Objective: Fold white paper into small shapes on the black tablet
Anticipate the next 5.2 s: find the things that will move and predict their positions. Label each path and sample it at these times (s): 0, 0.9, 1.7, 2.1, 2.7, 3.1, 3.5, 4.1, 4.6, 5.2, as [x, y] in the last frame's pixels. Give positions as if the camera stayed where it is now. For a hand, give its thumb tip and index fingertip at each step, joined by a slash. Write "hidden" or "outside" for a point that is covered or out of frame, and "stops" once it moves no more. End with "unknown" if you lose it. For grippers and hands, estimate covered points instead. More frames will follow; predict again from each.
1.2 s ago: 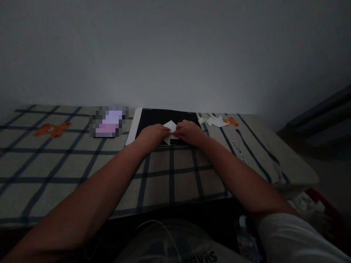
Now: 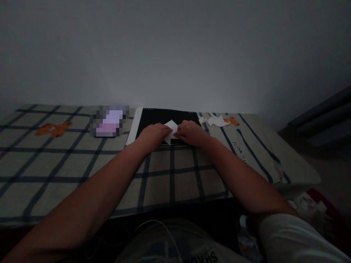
right hand: [176, 136]/[178, 137] [177, 135]/[178, 137] [177, 133]/[176, 136] [182, 134]/[176, 133] [181, 141]/[176, 135] [181, 139]/[178, 139] [183, 132]/[182, 134] [179, 139]/[178, 139] [181, 129]/[181, 132] [181, 131]/[179, 129]

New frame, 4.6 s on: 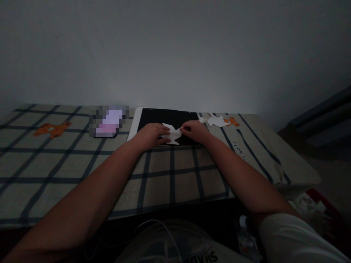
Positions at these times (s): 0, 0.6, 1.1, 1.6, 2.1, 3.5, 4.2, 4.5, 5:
white folded paper pinwheel: [173, 134] [174, 134] [172, 134] [171, 132] [173, 134] [174, 134] [174, 112] [181, 103] [217, 109]
left hand: [169, 140]/[171, 135] [169, 139]/[172, 135] [169, 140]/[171, 135] [169, 140]/[171, 136] [170, 139]/[170, 136] [170, 138]/[172, 132] [167, 117]/[165, 123] [179, 109]/[174, 119] [195, 124]/[196, 124]
right hand: [181, 130]/[181, 132] [181, 131]/[179, 129] [179, 137]/[178, 139] [175, 137]/[176, 138] [179, 137]/[183, 140] [181, 132]/[182, 132] [183, 115]/[186, 117] [191, 110]/[192, 113] [221, 113]/[218, 118]

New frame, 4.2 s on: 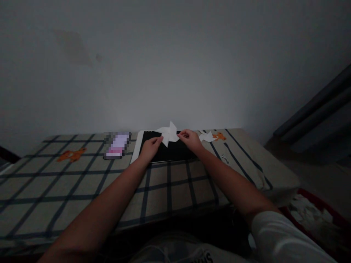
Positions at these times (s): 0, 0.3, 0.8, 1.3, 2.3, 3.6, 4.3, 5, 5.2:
white folded paper pinwheel: [169, 134] [174, 127] [205, 128] [207, 133] [209, 136] stops
large white loose-leaf paper sheet: [137, 147] [137, 147] [137, 147] [137, 147] [137, 147] [137, 147] [165, 152] [166, 157] [167, 160]
left hand: [164, 138]/[164, 143] [173, 132]/[170, 139] [188, 142]/[189, 141] [189, 149]/[191, 149] [169, 161]/[168, 146] [162, 152]/[163, 149] [159, 160]/[162, 158] [159, 163]/[164, 160] [160, 166]/[164, 164]
right hand: [178, 135]/[180, 137] [183, 131]/[184, 133] [209, 131]/[208, 135] [212, 137]/[211, 141] [171, 152]/[171, 146] [172, 151]/[169, 151] [173, 148]/[170, 149] [172, 153]/[169, 150] [171, 156]/[169, 152]

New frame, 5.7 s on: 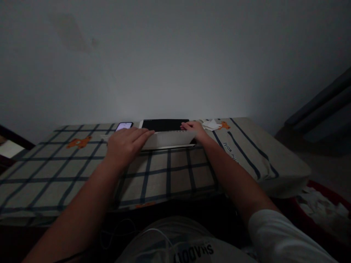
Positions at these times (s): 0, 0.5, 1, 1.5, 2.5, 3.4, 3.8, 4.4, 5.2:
black sheet used as a work surface: [165, 125] [166, 142] stops
large white loose-leaf paper sheet: [166, 137] [170, 102] [163, 127] [162, 126] [162, 129] stops
left hand: [146, 136]/[152, 132] [145, 114]/[150, 106] [160, 142]/[165, 139] [169, 149]/[174, 146] [166, 144]/[166, 140] [162, 145]/[162, 146] [162, 146]/[161, 148] [161, 145]/[161, 147] [160, 141]/[158, 144]
right hand: [181, 124]/[180, 129] [195, 114]/[192, 121] [177, 130]/[179, 132] [178, 133]/[177, 135] [175, 140]/[174, 142] [177, 142]/[176, 143] stops

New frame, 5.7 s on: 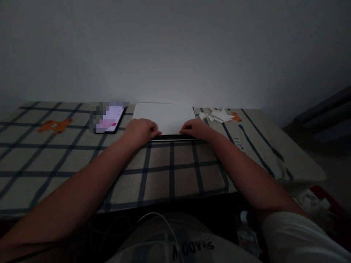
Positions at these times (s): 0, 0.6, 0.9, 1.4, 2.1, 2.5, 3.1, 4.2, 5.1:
left hand: [161, 132]/[154, 133] [172, 142]/[179, 139] [174, 142]/[180, 138] [180, 146]/[182, 136] [180, 146]/[180, 135] [180, 146]/[180, 134] [181, 147]/[180, 135] [191, 153]/[191, 132] [191, 153]/[190, 134]
right hand: [180, 132]/[182, 134] [180, 132]/[181, 134] [185, 132]/[186, 134] [190, 132]/[192, 134] [191, 131]/[192, 134] [192, 132]/[193, 134] [193, 132]/[195, 134] [193, 132]/[195, 134] [196, 133]/[197, 135]

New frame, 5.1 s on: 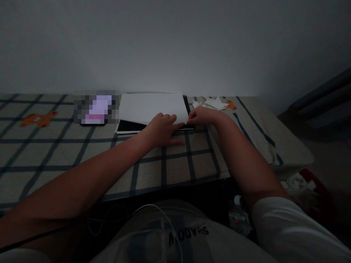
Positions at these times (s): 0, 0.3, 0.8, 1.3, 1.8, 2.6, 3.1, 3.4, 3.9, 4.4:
left hand: [184, 144]/[183, 124] [184, 144]/[182, 124] [183, 144]/[183, 124] [184, 143]/[183, 124] [181, 144]/[181, 124] [173, 145]/[174, 127] stops
right hand: [189, 123]/[190, 125] [192, 122]/[191, 126] [192, 123]/[191, 126] [194, 121]/[191, 125] [192, 123]/[190, 126] [187, 121]/[185, 124] [179, 121]/[179, 125] [184, 122]/[184, 126] [191, 123]/[190, 126] [194, 119]/[194, 123]

